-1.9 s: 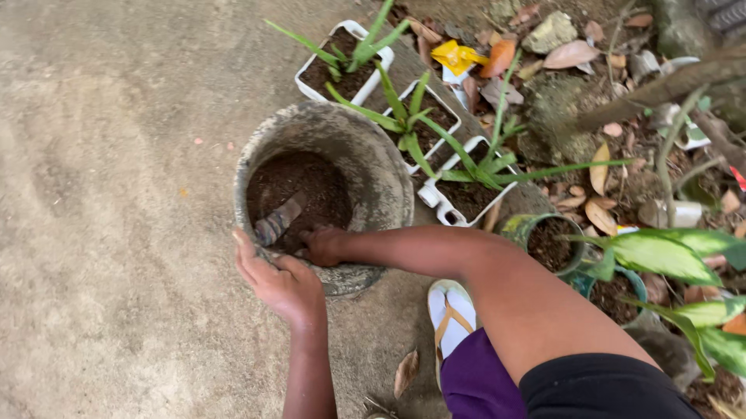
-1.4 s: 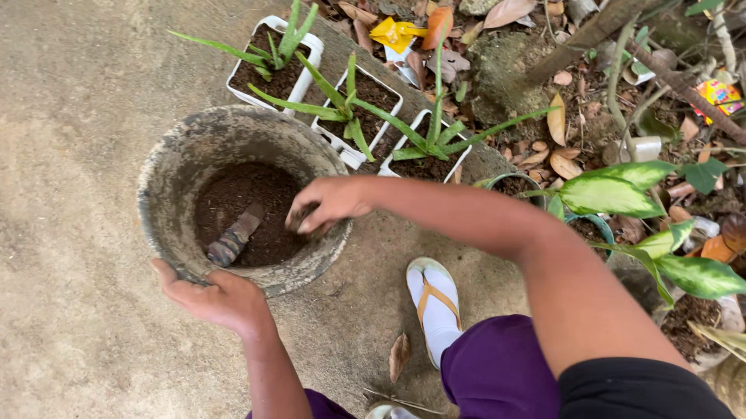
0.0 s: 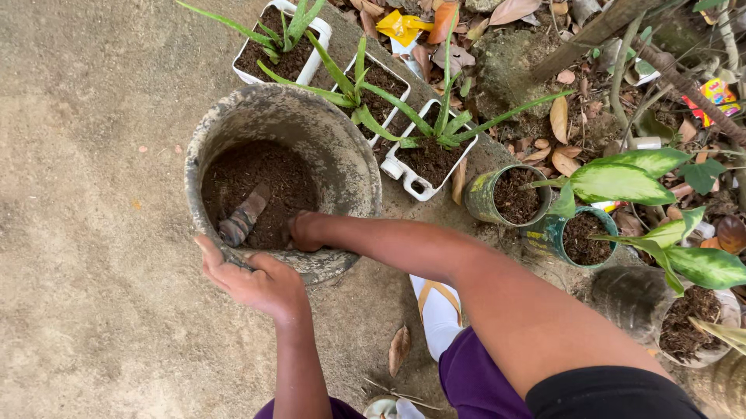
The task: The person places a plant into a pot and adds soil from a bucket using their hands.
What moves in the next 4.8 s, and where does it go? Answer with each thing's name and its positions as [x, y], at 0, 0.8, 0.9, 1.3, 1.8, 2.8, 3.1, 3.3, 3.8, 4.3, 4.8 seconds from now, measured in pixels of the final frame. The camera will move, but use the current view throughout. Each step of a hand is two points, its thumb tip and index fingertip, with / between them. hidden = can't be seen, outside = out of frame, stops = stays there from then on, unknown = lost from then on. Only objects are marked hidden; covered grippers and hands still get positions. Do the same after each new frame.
cement-stained bucket: [282, 184] [217, 213] stops
left hand: [241, 258]/[201, 239] [185, 286]/[130, 322] [250, 281]/[221, 289] [392, 211]/[397, 193] [397, 174]/[393, 137] [374, 188]/[371, 160] [379, 193]/[376, 168] [378, 197]/[374, 174] [387, 195]/[383, 172] [344, 165]/[332, 152] [339, 159]/[327, 140]
right hand: [285, 253]/[288, 239] [433, 171]/[412, 140] [433, 177]/[412, 143] [434, 186]/[417, 150] [435, 192]/[421, 163] [368, 93]/[363, 81] [361, 80]/[365, 86] [363, 85]/[367, 91] [396, 54]/[401, 41] [396, 49]/[395, 39] [403, 200]/[407, 175]

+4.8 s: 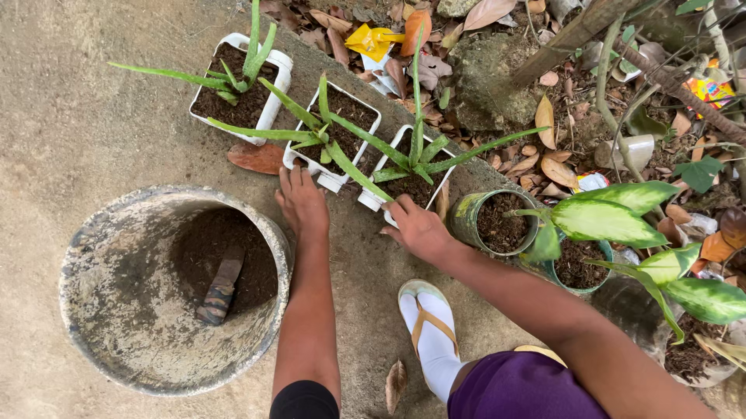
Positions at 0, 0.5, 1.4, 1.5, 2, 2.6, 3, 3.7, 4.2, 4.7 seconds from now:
white jug planter with aloe: [240, 90] [240, 90] [240, 90] [240, 90] [240, 90] [240, 81] [247, 81] [233, 34] [206, 17] [205, 14]
white jug planter with aloe: [331, 133] [326, 127] [328, 109] [328, 109] [328, 109] [328, 109] [328, 109] [328, 109] [328, 109] [331, 117]
left hand: [319, 188]/[304, 169] [351, 173]/[333, 173] [374, 181]/[364, 161] [380, 185]/[368, 165] [377, 214]/[355, 189] [273, 252]/[244, 239] [262, 273]/[252, 273] [262, 272]/[251, 269] [308, 271]/[283, 260] [305, 276]/[280, 263]
right hand: [386, 231]/[388, 204] [405, 220]/[398, 208] [421, 227]/[410, 210] [439, 234]/[424, 218] [427, 240]/[416, 219] [221, 135]/[211, 127] [236, 140]/[221, 123] [251, 77]/[243, 64] [222, 64]/[218, 54] [314, 57]/[318, 60]

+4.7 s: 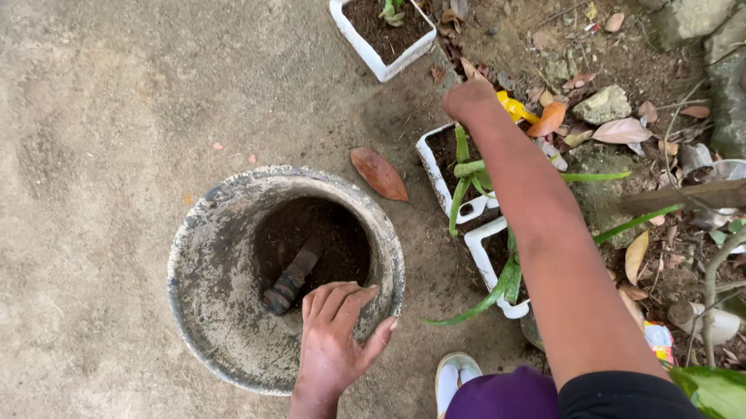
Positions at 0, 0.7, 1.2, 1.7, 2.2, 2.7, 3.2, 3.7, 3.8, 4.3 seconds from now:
cement-stained bucket: [286, 279] [286, 279] [286, 279] [286, 279] [286, 279] [286, 279] [286, 279] [286, 279] [286, 279] [282, 263]
white jug planter with aloe: [384, 26] [382, 24] [382, 42] stops
white jug planter with aloe: [463, 170] [441, 141] stops
white jug planter with aloe: [504, 263] [504, 263] [504, 263] [504, 263] [504, 265] [510, 247] [508, 248] [523, 256] stops
left hand: [392, 320]/[369, 293] [394, 313]/[369, 289] [387, 312]/[366, 286] [472, 271]/[475, 261] [442, 281]/[464, 268] [440, 250]/[470, 231] [446, 234]/[448, 222] [475, 281]/[476, 255] [470, 292]/[469, 266] [227, 330]/[176, 302]
right hand: [457, 105]/[456, 108] [384, 61]/[380, 54] [370, 74]/[373, 62] [669, 157]/[672, 157] [539, 264]/[535, 256] [546, 246]/[537, 231] [546, 247]/[544, 231] [558, 211]/[562, 198] [589, 184]/[599, 164] [355, 271]/[392, 198]

